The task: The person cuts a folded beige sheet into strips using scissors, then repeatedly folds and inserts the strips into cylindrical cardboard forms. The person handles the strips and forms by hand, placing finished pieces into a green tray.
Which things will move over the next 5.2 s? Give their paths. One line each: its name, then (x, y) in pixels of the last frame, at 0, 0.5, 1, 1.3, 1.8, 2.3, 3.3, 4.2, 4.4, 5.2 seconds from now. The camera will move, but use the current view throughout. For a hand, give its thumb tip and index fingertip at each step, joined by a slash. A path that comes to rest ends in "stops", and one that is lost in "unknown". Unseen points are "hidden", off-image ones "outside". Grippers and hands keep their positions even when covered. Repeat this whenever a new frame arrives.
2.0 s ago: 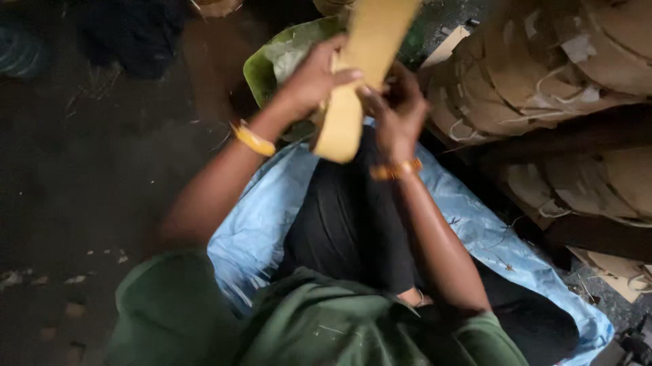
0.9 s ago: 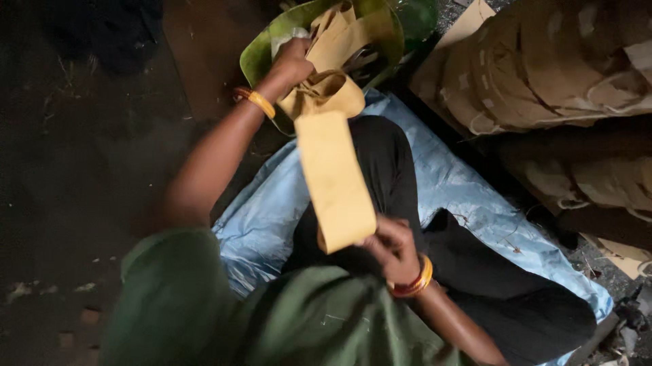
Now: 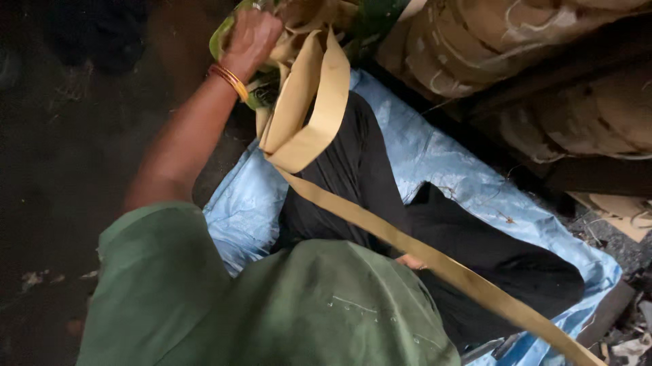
short beige paper strip: (583, 302) (642, 343) (555, 286) (568, 291) (525, 283) (510, 281) (520, 294) (521, 289) (523, 290) (497, 227)
long beige paper strip: (418, 249) (376, 230) (351, 211) stops
bundle of folded beige strips: (306, 71) (291, 52) (270, 26) stops
right hand: (608, 244)/(600, 241) (637, 341)/(640, 339) (599, 315)/(622, 307) (629, 338)/(636, 331) (590, 336)/(590, 334) (574, 337)/(578, 340) (572, 350)/(573, 352) (552, 351)/(557, 347) (562, 349)/(562, 340) (589, 274)/(590, 267)

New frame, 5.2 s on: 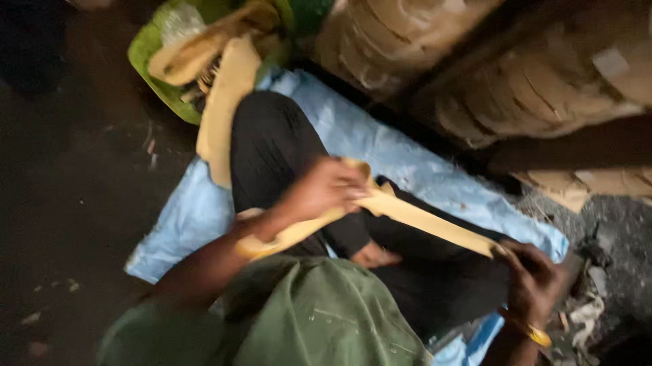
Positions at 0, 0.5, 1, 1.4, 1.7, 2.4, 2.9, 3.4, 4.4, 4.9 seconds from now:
short beige paper strip: (423, 220) (243, 165) (245, 190) (258, 181) (264, 190) (324, 186) (399, 197) (401, 214) (361, 200) (338, 182)
green plastic mug: (311, 12) (311, 12) (296, 9) (279, 6) (264, 4) (541, 246) (550, 226) (554, 225) (565, 229) (565, 229)
left hand: (364, 193)/(366, 192) (167, 199)/(183, 196) (171, 204)/(188, 205) (206, 204)/(211, 202) (217, 193)/(224, 187) (304, 170)/(309, 170) (394, 182)/(400, 177) (431, 178)/(429, 176) (389, 158)/(399, 149) (362, 136)/(370, 121)
right hand: (505, 252)/(505, 246) outside outside unknown

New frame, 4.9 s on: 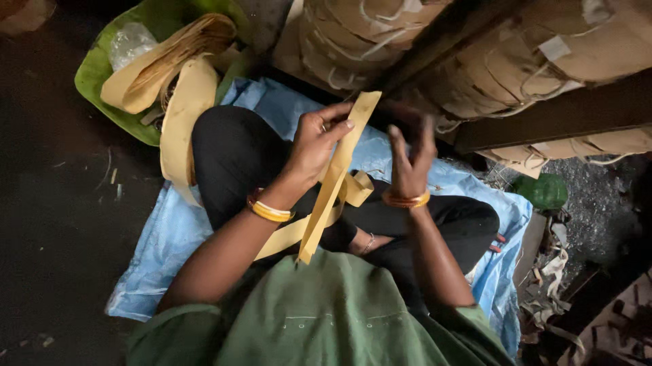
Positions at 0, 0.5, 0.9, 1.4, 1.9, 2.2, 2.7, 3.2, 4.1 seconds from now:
short beige paper strip: (335, 175) (326, 131) (321, 129) (346, 71) (346, 82) (332, 75) (320, 91) (353, 73) (352, 96)
left hand: (354, 124)/(359, 108) (327, 41)/(327, 23) (331, 51)/(331, 41) (331, 65)/(336, 51) (339, 71)/(344, 50) (323, 71)/(335, 51) (331, 61)/(332, 45) (338, 67)/(342, 49) (329, 68)/(336, 52)
right hand: (390, 132)/(396, 108) (367, 72)/(369, 64) (346, 74)/(349, 61) (349, 83)/(351, 72) (342, 91)/(346, 94) (337, 69)/(341, 74) (356, 74)/(358, 58) (347, 94)/(360, 81) (356, 111)/(358, 120)

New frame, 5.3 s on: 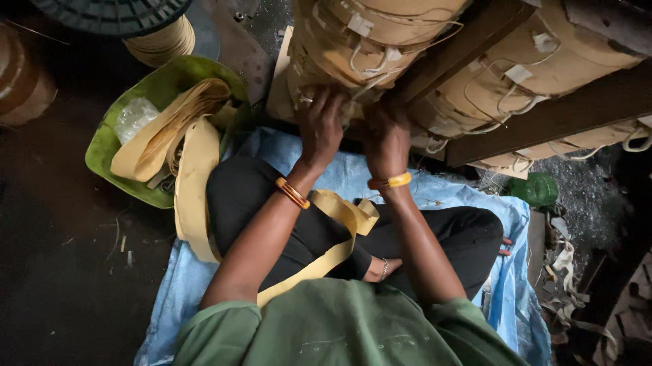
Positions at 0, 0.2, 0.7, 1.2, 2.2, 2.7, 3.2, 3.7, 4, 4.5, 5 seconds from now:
short beige paper strip: (357, 117) (363, 129) (362, 140) (332, 126) (363, 111) (372, 122) (367, 111) (362, 81) (351, 89) (364, 110) (374, 120)
left hand: (338, 107)/(343, 93) (342, 104)/(344, 97) (338, 115)/(339, 100) (335, 107)/(333, 96) (347, 102)/(351, 92) (346, 104)/(353, 90) (346, 113)/(346, 101) (348, 97)/(342, 95) (346, 104)/(345, 91) (349, 99)/(355, 91) (351, 110)/(352, 100)
right hand: (359, 127)/(368, 109) (369, 149)/(377, 135) (366, 108)/(360, 120) (352, 108)/(358, 92) (371, 124)/(374, 104) (374, 142)/(385, 138) (376, 122)/(372, 129) (361, 101)/(363, 96) (366, 103)/(366, 92) (364, 125)/(377, 111) (387, 133)/(389, 149)

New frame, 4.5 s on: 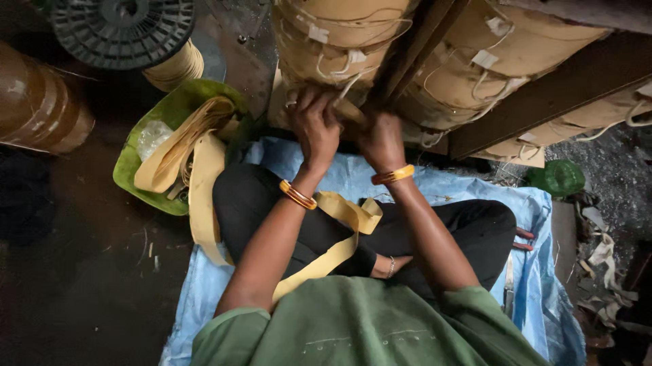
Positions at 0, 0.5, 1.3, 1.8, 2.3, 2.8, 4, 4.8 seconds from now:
short beige paper strip: (349, 112) (353, 120) (323, 90) (342, 107) (350, 110) (364, 112) (342, 109) (352, 107)
left hand: (331, 103)/(335, 95) (333, 113)/(333, 104) (329, 104)/(328, 91) (334, 103)/(337, 97) (336, 102)/(337, 97) (337, 105)/(335, 101) (337, 120)/(334, 98) (342, 112)/(334, 95)
right hand: (354, 126)/(365, 111) (362, 131)/(369, 146) (343, 100)/(348, 93) (348, 121)/(350, 98) (344, 123)/(356, 109) (380, 117)/(388, 123) (361, 105)/(357, 97) (370, 95)/(364, 93)

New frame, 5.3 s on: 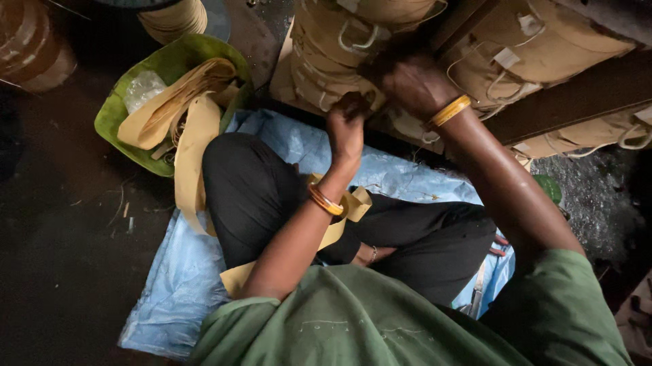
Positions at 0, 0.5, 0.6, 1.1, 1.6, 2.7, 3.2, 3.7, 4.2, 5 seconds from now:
short beige paper strip: (373, 97) (351, 90) (345, 82) (353, 88) (361, 95) hidden hidden (343, 100) hidden hidden
left hand: (368, 103)/(367, 106) (349, 102)/(354, 83) (351, 88)/(357, 76) (347, 79)/(352, 72) (363, 104)/(353, 90) (345, 78)/(350, 71) (343, 97)/(345, 85) (336, 95)/(340, 93) (345, 91)/(349, 77) (329, 94)/(334, 85)
right hand: (392, 87)/(398, 87) (371, 90)/(371, 77) (370, 89)/(374, 81) (383, 87)/(382, 82) (377, 88)/(381, 81) (373, 92)/(370, 77) (364, 102)/(360, 86) (370, 111)/(364, 91) (359, 94)/(368, 87) (333, 105)/(337, 91)

